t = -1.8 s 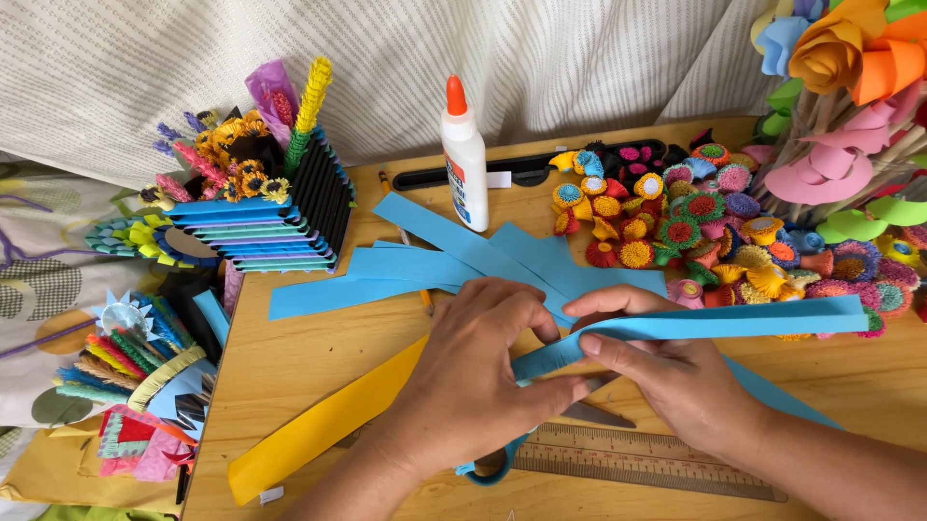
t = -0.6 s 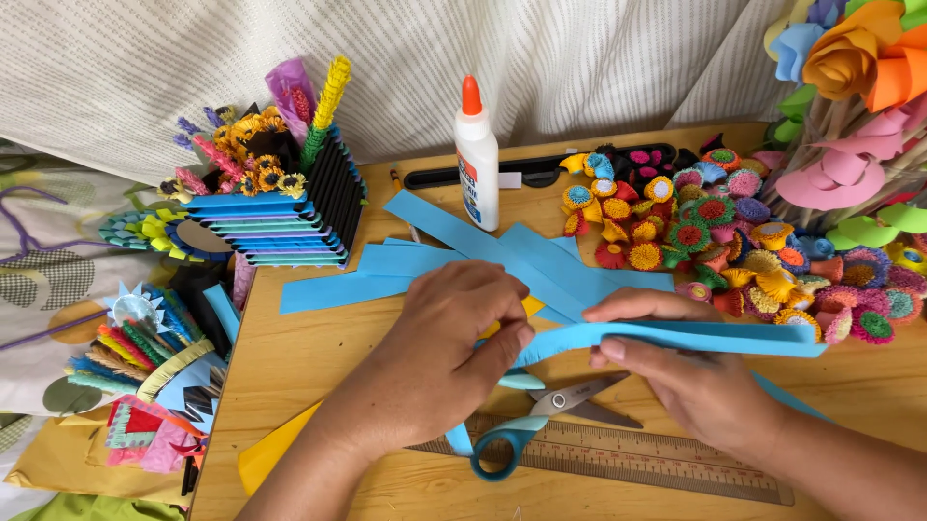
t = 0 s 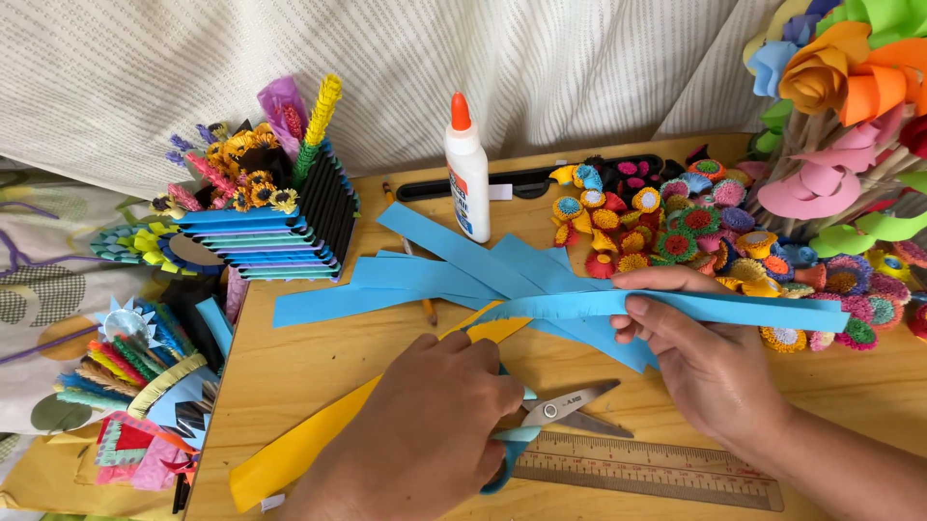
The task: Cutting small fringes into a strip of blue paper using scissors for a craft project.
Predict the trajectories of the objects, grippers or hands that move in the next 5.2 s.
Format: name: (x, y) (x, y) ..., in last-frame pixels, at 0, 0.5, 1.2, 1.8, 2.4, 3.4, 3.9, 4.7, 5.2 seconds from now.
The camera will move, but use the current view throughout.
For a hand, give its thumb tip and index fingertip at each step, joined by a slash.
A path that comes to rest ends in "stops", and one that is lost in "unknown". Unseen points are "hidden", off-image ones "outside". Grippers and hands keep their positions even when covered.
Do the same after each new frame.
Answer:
fringed blue paper strip: (623, 302) (626, 299) (671, 244) (708, 236) (639, 304) (627, 313) stops
teal-handled scissors: (546, 412) (538, 393) (612, 366) (619, 363) (610, 358) (608, 361) (613, 368) stops
left hand: (502, 450)/(492, 428) (485, 424)/(506, 412) (572, 413)/(589, 380) (631, 436)/(630, 363) (630, 446)/(612, 371) (636, 447)/(607, 361) (639, 452)/(611, 383) (631, 453)/(614, 395) (630, 458)/(607, 410)
right hand: (636, 305)/(619, 282) (639, 306)/(627, 285) (697, 247)/(696, 235) (727, 245)/(727, 225) (665, 321)/(670, 297) (651, 333)/(662, 309) (656, 334)/(665, 308) stops

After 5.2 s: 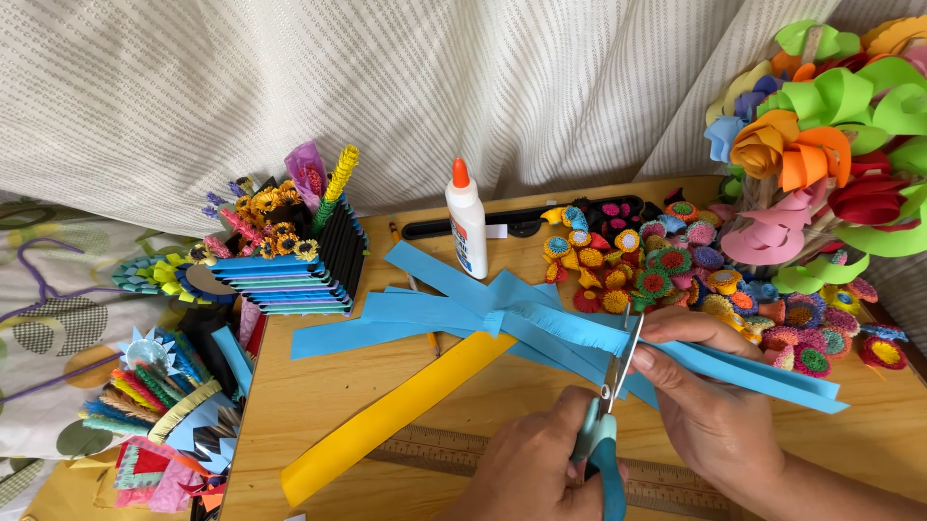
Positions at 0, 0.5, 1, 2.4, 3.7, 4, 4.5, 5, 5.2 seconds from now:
fringed blue paper strip: (616, 340) (613, 338) (613, 339) (608, 337) (604, 332) (602, 330) (601, 329) stops
left hand: (616, 472)/(596, 429) (613, 473)/(602, 430) (612, 467)/(595, 434) (598, 468)/(592, 426) (598, 467)/(589, 434) (610, 465)/(590, 432) (583, 465)/(587, 429) (585, 471)/(587, 434) (610, 474)/(591, 440)

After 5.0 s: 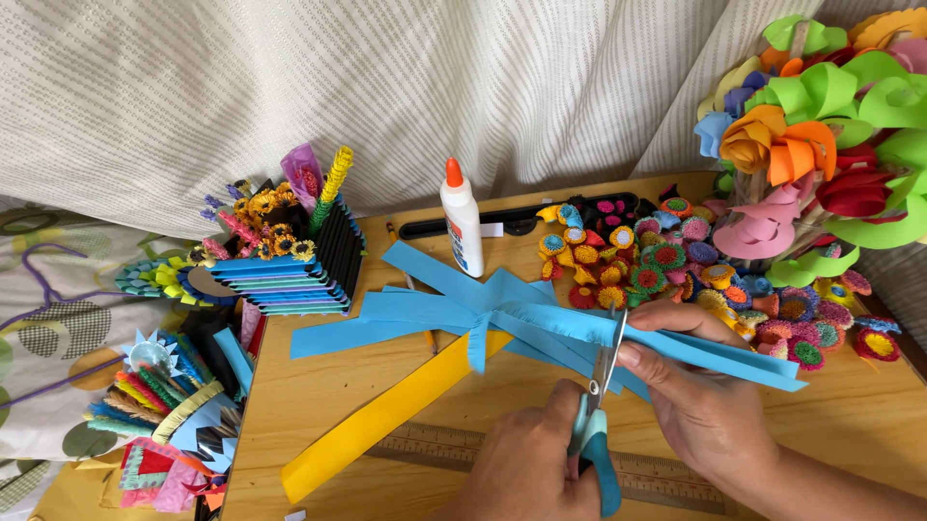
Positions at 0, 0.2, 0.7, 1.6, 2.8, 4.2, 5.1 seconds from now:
fringed blue paper strip: (591, 329) (588, 330) (588, 326) (585, 325) (579, 324) (574, 326) (567, 324)
left hand: (580, 466)/(582, 430) (605, 469)/(586, 435) (597, 462)/(582, 431) (599, 460)/(581, 429) (594, 462)/(583, 437) stops

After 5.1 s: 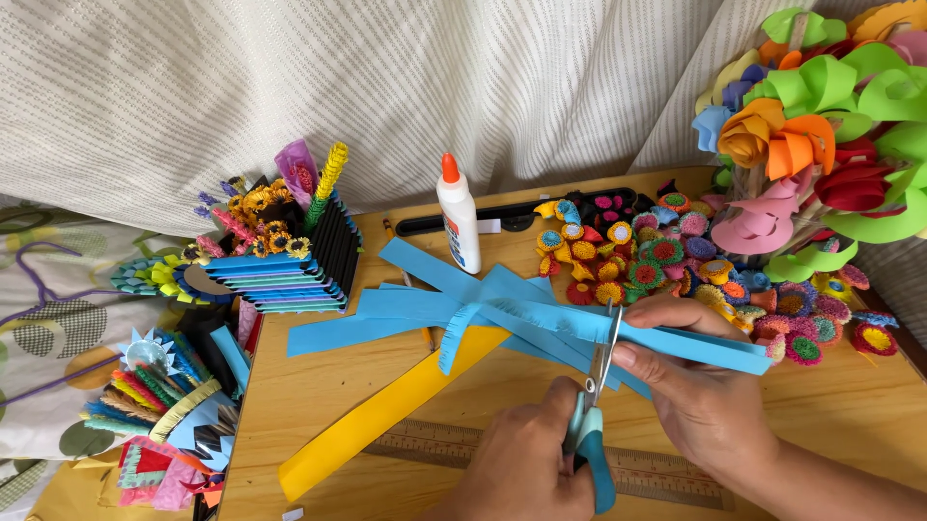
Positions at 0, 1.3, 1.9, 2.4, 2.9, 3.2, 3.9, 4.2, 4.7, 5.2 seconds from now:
fringed blue paper strip: (565, 320) (558, 323) (554, 327) (553, 328) (548, 319) (546, 322) (567, 312) (582, 302) (570, 324) (566, 322)
teal-handled scissors: (589, 389) (589, 391) (591, 398) (589, 399) (590, 395) (589, 395) (579, 382) (572, 383) (572, 379) (566, 377)
left hand: (587, 461)/(577, 430) (594, 462)/(578, 430) (600, 473)/(581, 443) (600, 478)/(582, 445) (599, 467)/(578, 443) (601, 475)/(584, 445) (556, 457)/(556, 386) (542, 456)/(556, 409) (572, 461)/(562, 421) (576, 460)/(573, 420)
right hand: (621, 359)/(636, 326) (621, 360)/(636, 328) (621, 367)/(634, 334) (617, 365)/(631, 334) (619, 362)/(633, 331) (618, 363)/(631, 334) (641, 353)/(642, 331) (646, 350)/(649, 331) (642, 336)/(632, 311) (642, 341)/(628, 320)

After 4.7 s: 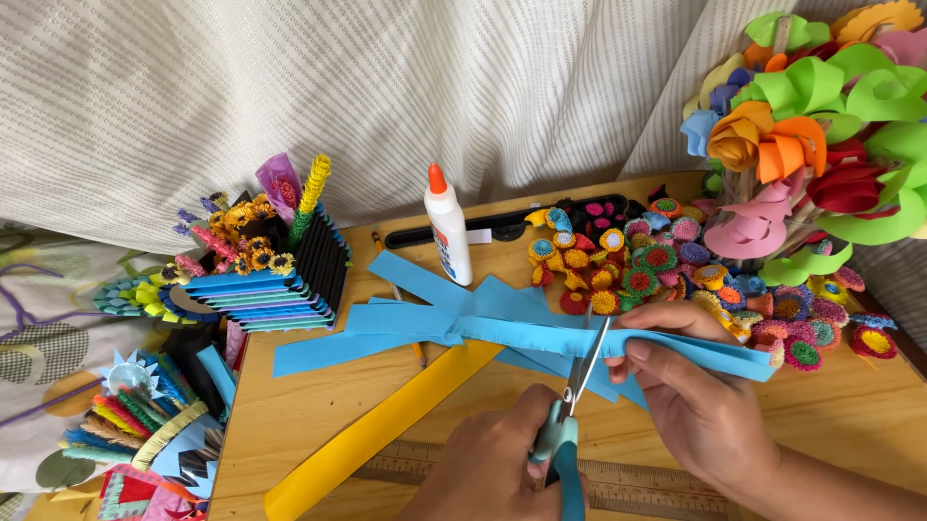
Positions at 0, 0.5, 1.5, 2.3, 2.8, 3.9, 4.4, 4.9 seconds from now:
fringed blue paper strip: (565, 340) (560, 338) (546, 340) (546, 336) (580, 307) (568, 338) stops
teal-handled scissors: (568, 397) (562, 396) (553, 392) (548, 389) (562, 402) (576, 403) stops
left hand: (570, 484)/(559, 441) (575, 483)/(570, 441) (577, 471)/(551, 434) (575, 468)/(557, 409) (569, 483)/(556, 435) (553, 480)/(561, 432) (567, 481)/(558, 442) (578, 483)/(559, 439)
right hand: (638, 351)/(627, 325) (638, 356)/(624, 335) (635, 342)/(614, 345) (622, 370)/(617, 362) (638, 335)/(627, 338) (623, 366)/(621, 364) stops

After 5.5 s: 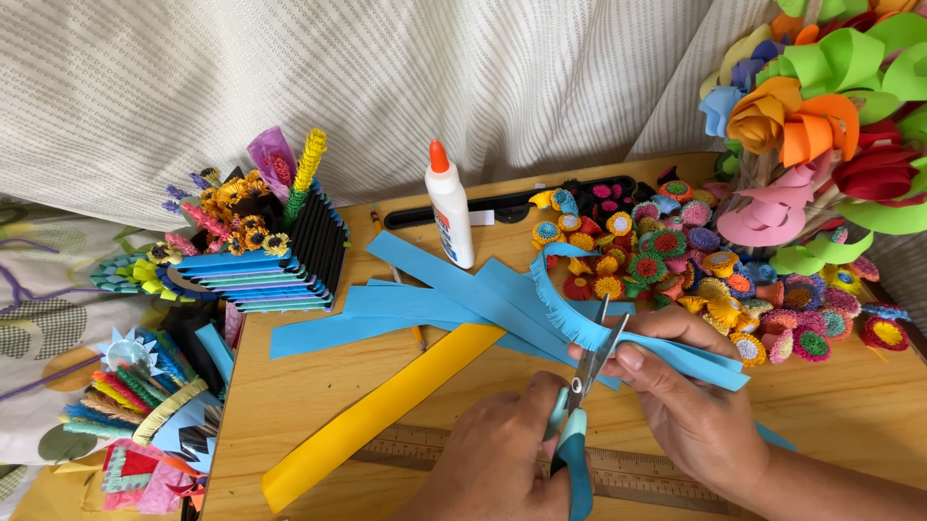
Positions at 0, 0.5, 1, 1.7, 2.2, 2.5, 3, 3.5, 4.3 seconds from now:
left hand: (559, 465)/(557, 423) (556, 466)/(554, 429) (554, 469)/(553, 433) (552, 471)/(565, 414) (582, 477)/(573, 420) (573, 470)/(564, 423) (560, 469)/(561, 421) stops
right hand: (628, 354)/(621, 350) (630, 353)/(623, 344) (637, 348)/(635, 342) (636, 352)/(642, 337) (639, 342)/(652, 332) (641, 343)/(655, 331) (643, 337)/(657, 319) (644, 337)/(657, 316) (650, 336)/(644, 326)

